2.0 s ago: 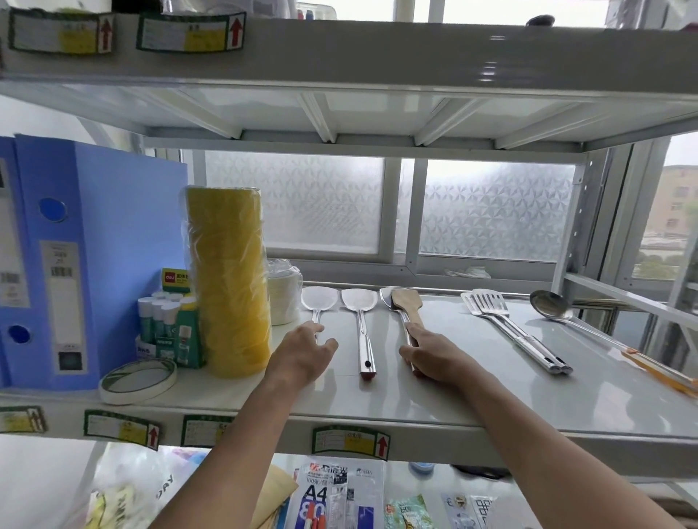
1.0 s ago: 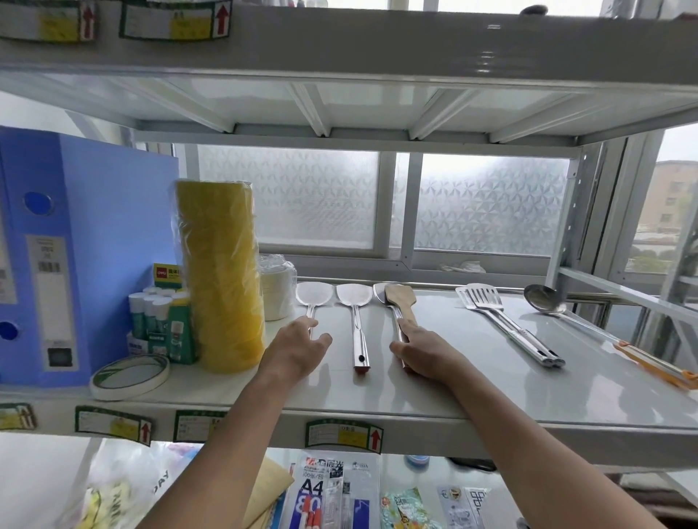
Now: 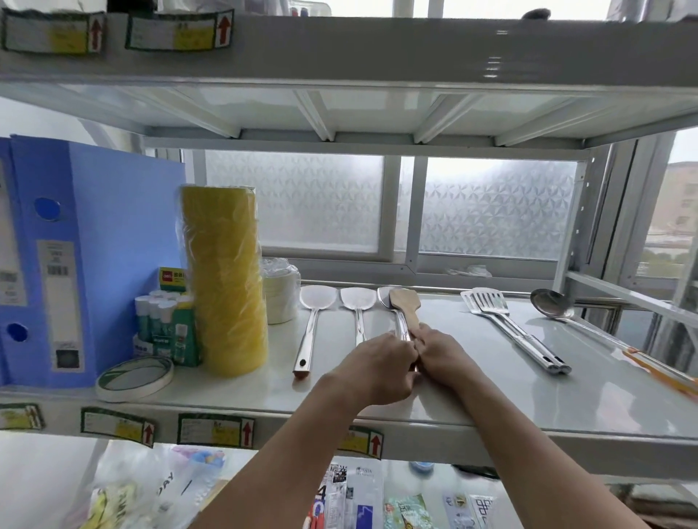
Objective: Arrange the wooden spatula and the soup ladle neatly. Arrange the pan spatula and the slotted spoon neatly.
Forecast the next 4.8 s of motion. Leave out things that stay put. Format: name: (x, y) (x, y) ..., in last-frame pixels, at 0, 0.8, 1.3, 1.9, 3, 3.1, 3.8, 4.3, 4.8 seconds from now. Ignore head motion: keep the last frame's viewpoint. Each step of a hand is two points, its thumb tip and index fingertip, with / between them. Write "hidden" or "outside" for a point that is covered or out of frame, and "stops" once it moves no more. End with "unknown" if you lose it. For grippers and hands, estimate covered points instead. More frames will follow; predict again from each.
wooden spatula: (412, 319) (443, 322) (446, 328) (446, 329) (443, 328) (442, 328) (444, 328) stops
left hand: (410, 369)/(406, 364) (421, 365)/(421, 342) (420, 364)/(420, 346) (417, 370)/(421, 349) (417, 370)/(421, 350) (417, 370)/(421, 351) (424, 370)/(422, 348) (431, 367)/(421, 341) (422, 365)/(412, 339)
right hand: (417, 340)/(412, 346) (449, 351)/(441, 342) (445, 352)/(441, 349) (449, 350)/(440, 352) (450, 351)/(441, 353) (451, 350)/(442, 353) (444, 350)/(442, 346) (523, 345)/(527, 350) (528, 358)/(527, 356)

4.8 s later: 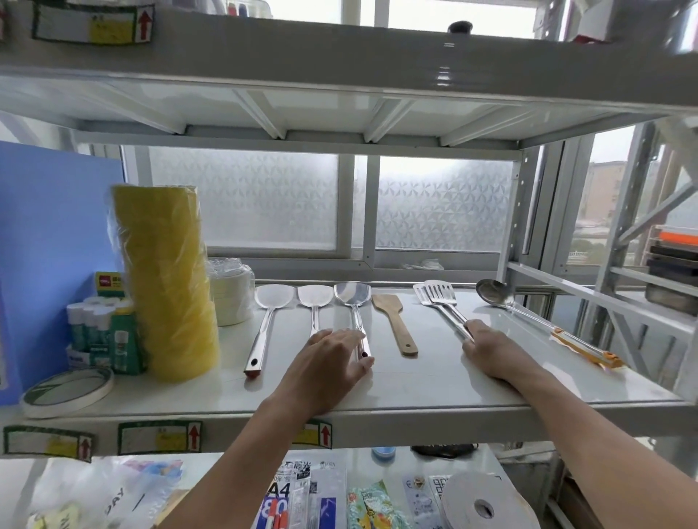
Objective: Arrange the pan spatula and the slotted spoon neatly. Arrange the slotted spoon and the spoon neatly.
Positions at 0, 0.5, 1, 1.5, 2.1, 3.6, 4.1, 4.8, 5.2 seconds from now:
slotted steel turner: (456, 312) (454, 314) (459, 317) (459, 315) (476, 316) stops
right hand: (470, 343)/(469, 342) (464, 345)/(464, 341) (476, 338)/(467, 336) (475, 340)/(463, 335) (495, 339)/(485, 340) (454, 347)/(447, 330) (452, 342)/(446, 332) (488, 346)/(488, 353) (484, 343)/(490, 355)

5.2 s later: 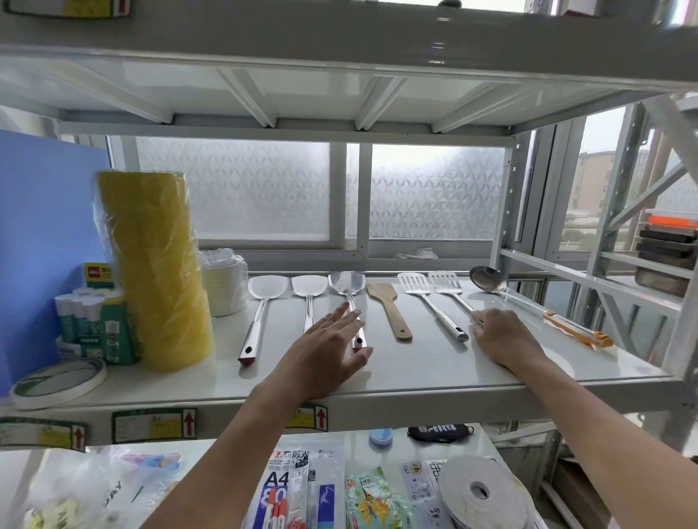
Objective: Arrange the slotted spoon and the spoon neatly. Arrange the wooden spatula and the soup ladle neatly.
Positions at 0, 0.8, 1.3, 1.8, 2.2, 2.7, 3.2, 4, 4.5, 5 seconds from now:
right hand: (477, 327)/(484, 339) (476, 328)/(481, 340) (475, 328)/(481, 340) (472, 321)/(470, 321) (472, 323)/(471, 322) (473, 323)/(469, 321) (472, 323)/(470, 325) (562, 321)/(553, 319) (562, 327)/(546, 319) (561, 328)/(542, 321)

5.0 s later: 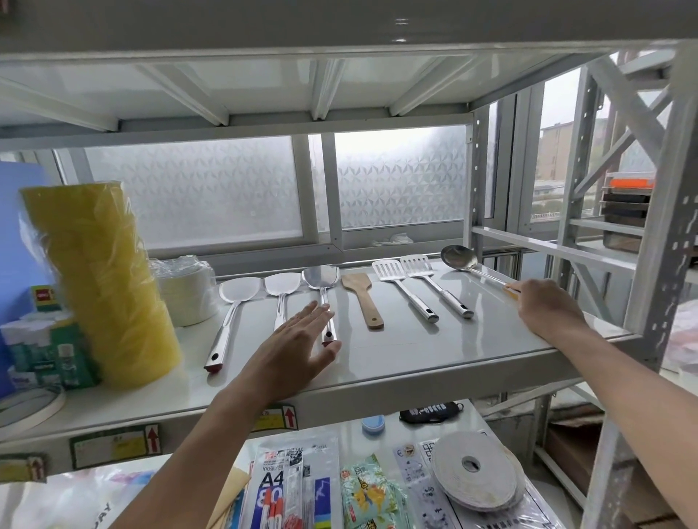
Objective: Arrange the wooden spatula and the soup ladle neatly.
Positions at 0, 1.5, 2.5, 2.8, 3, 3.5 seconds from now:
wooden spatula: (364, 299) (361, 300) (361, 300) (361, 299) (361, 300) (350, 296)
left hand: (338, 338)/(332, 303) (335, 338)/(327, 306) (334, 339)/(325, 306) (334, 337)/(326, 304) (332, 335)/(323, 305) (280, 319)/(264, 280)
right hand: (527, 299)/(511, 294) (364, 326)/(362, 330) (368, 323)/(363, 330) (369, 322)/(364, 328) (368, 319)/(364, 323) (347, 295)/(354, 253)

